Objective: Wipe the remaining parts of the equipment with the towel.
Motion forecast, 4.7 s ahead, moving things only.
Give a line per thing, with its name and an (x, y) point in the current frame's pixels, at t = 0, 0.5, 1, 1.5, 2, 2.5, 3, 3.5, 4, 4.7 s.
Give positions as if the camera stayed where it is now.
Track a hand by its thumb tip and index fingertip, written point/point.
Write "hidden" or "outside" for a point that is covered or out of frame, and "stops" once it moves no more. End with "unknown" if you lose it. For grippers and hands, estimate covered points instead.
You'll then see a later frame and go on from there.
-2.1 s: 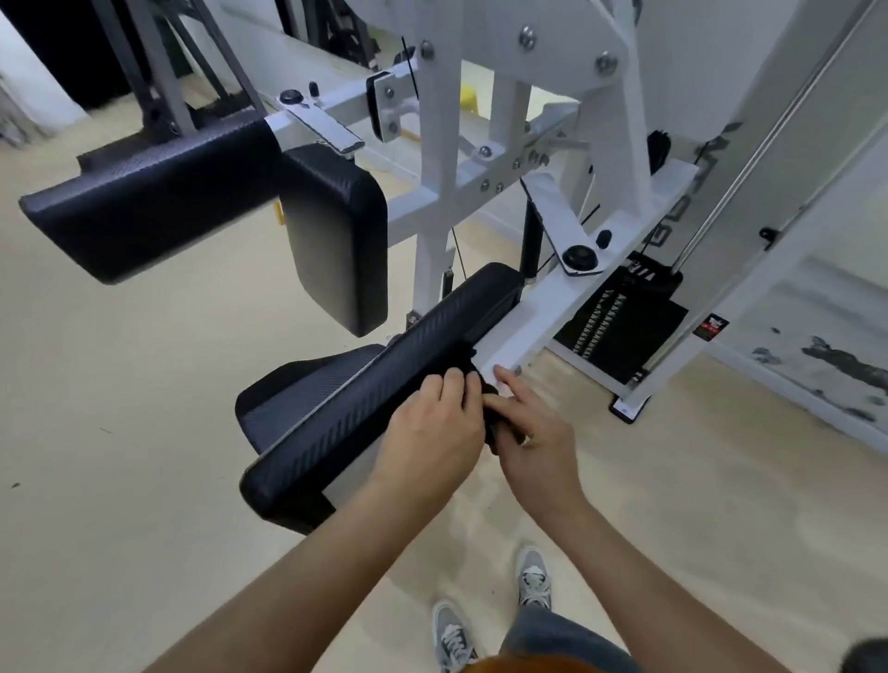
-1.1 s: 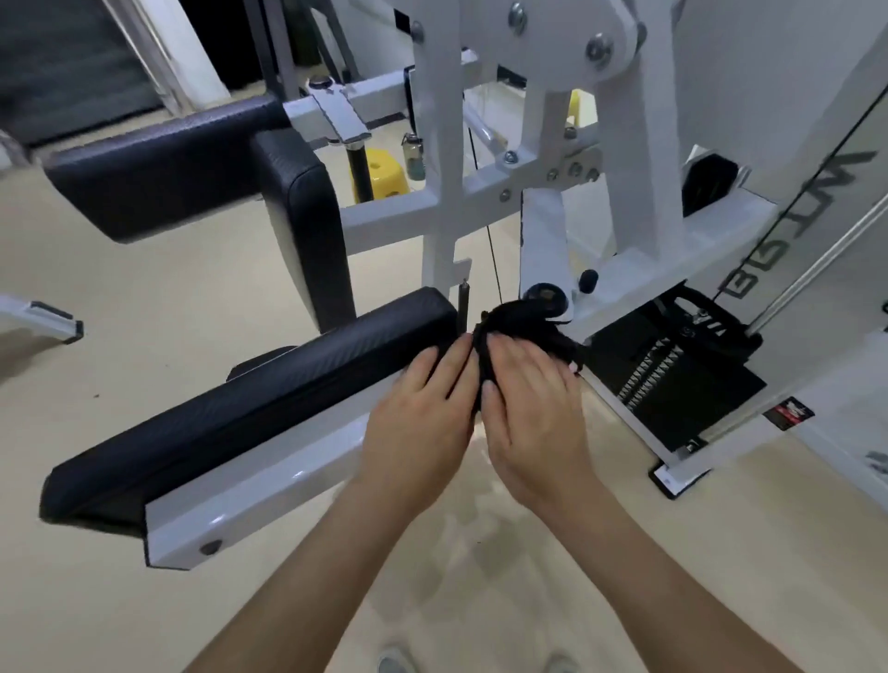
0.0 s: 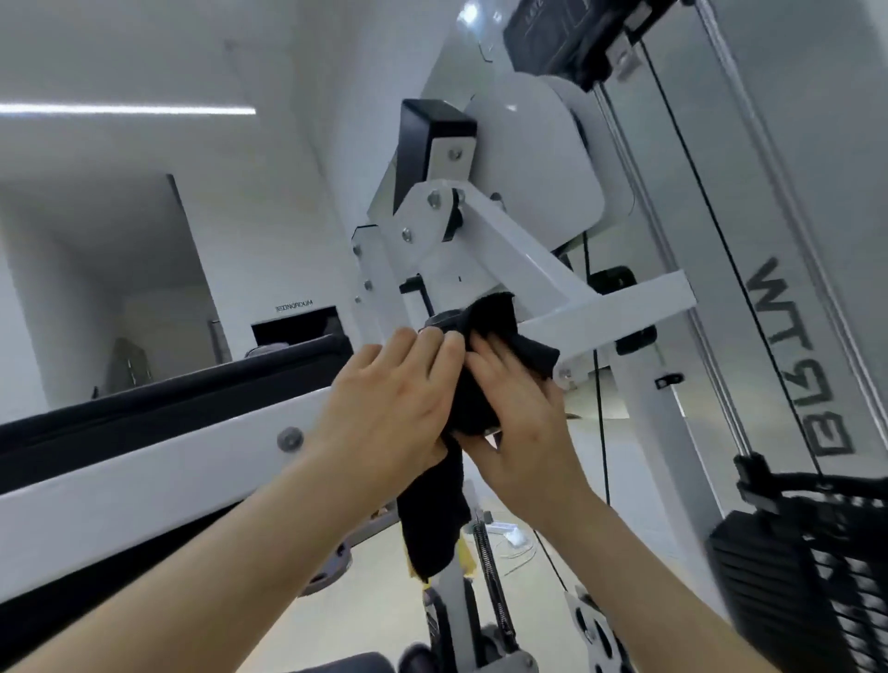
black towel: (469, 402) (563, 376) (644, 318) (600, 359) (631, 341) (606, 359) (550, 381) (500, 414) (386, 444) (362, 442)
left hand: (422, 436)/(431, 348) (536, 380)/(530, 342) (629, 318)/(625, 293) (610, 317)/(638, 277) (653, 337)/(642, 289) (583, 352)/(597, 277) (516, 381)/(508, 303) (465, 349)/(479, 294) (348, 435)/(384, 334) (189, 482)/(238, 395)
right hand: (452, 420)/(461, 348) (587, 344)/(590, 289) (629, 328)/(670, 292) (604, 359)/(634, 335) (621, 337)/(596, 342) (620, 345)/(649, 324) (527, 389)/(532, 362) (525, 425)/(529, 380) (384, 464)/(356, 433) (348, 461)/(331, 460)

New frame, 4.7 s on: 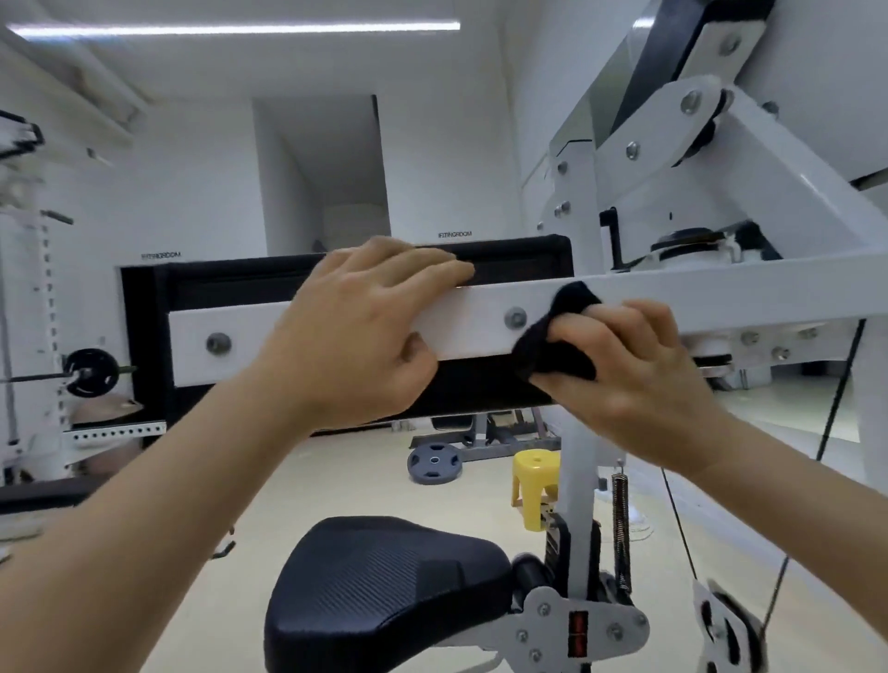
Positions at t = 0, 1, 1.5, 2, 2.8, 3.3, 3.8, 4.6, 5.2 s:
black towel: (558, 347) (353, 395) (274, 384) (266, 380) (667, 363) (666, 329) (728, 284) (240, 359) outside
left hand: (420, 333)/(461, 272) (358, 372)/(296, 295) (286, 396)/(234, 290) (265, 386)/(234, 278) (652, 349)/(650, 239) (584, 341)/(589, 317) (605, 318)/(634, 281) (205, 273)/(172, 278) outside
right hand: (539, 361)/(526, 356) (345, 413)/(318, 355) (285, 385)/(275, 338) (282, 370)/(272, 319) (684, 330)/(684, 293) (698, 310)/(691, 260) (734, 279)/(684, 291) (281, 321)/(348, 347) outside

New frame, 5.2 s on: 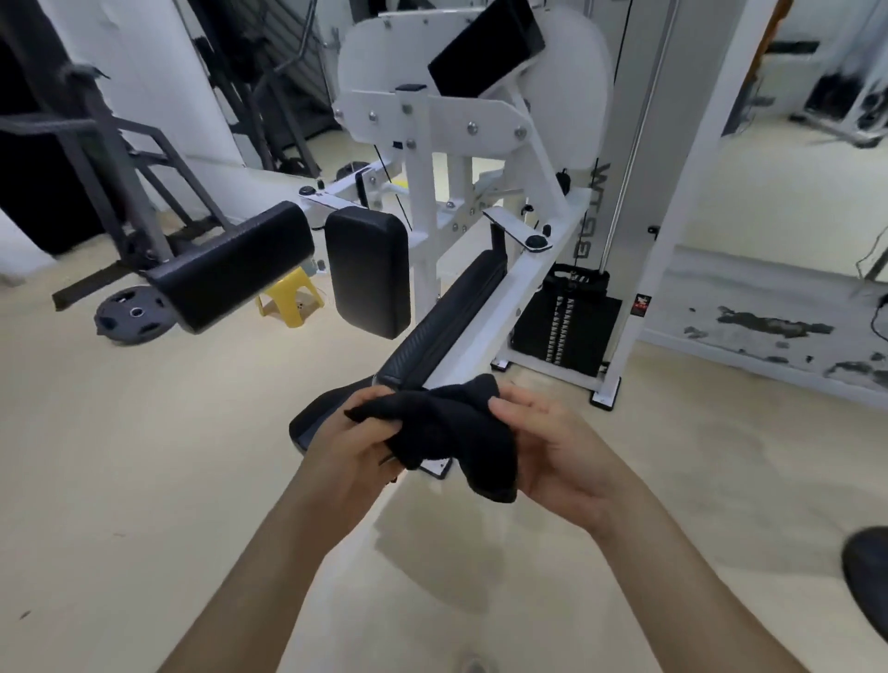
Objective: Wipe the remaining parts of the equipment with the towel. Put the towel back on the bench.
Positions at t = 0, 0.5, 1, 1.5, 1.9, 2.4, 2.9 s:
black towel: (451, 430) (28, 583) outside outside outside (69, 177) (196, 188)
left hand: (402, 421)/(410, 411) outside/(6, 455) outside outside outside (77, 151)/(76, 147) (178, 177)/(179, 172)
right hand: (484, 407)/(459, 394) (106, 421)/(44, 425) outside outside (26, 211)/(26, 207) (85, 185)/(91, 188) (232, 188)/(228, 189)

